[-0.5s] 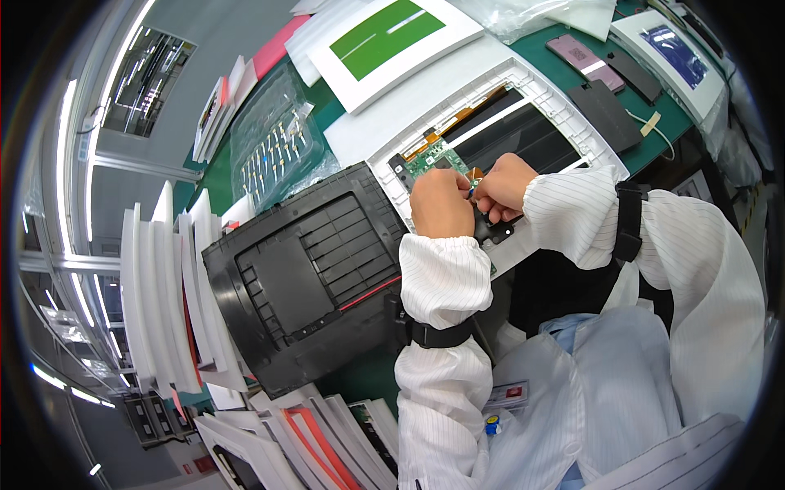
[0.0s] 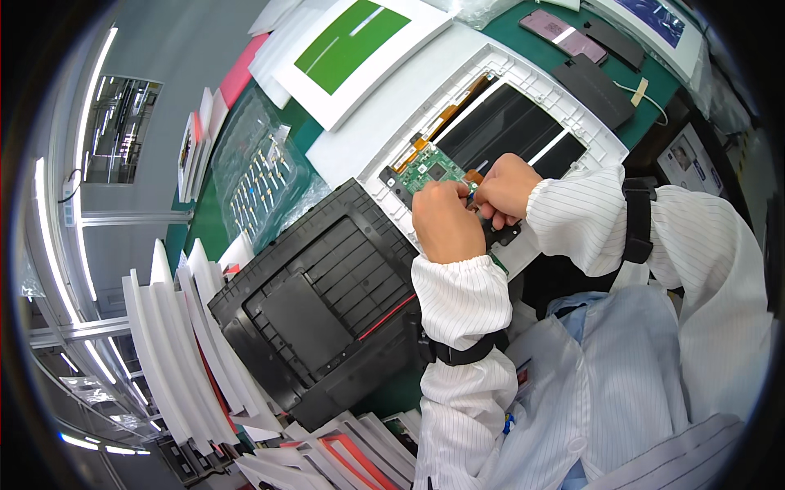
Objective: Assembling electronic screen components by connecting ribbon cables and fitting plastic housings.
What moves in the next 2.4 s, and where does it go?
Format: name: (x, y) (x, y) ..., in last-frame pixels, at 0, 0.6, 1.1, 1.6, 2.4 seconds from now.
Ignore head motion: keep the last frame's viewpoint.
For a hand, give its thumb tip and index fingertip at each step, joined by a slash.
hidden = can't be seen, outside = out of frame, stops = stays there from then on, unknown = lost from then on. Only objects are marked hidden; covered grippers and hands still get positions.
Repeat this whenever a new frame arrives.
thin red wire with white connector: hidden (469, 194) (468, 237) (456, 229) (455, 246)
small blue tape strip: (473, 192) (497, 170) (572, 203) (504, 225) hidden
left hand: (458, 199)/(461, 191) (456, 200)/(457, 190) (449, 263)/(447, 237) (457, 194)/(451, 183) (466, 210)/(464, 211)
right hand: (481, 198)/(486, 208) (505, 174)/(504, 181) (556, 180)/(548, 190) (510, 215)/(510, 219) (482, 221)/(489, 223)

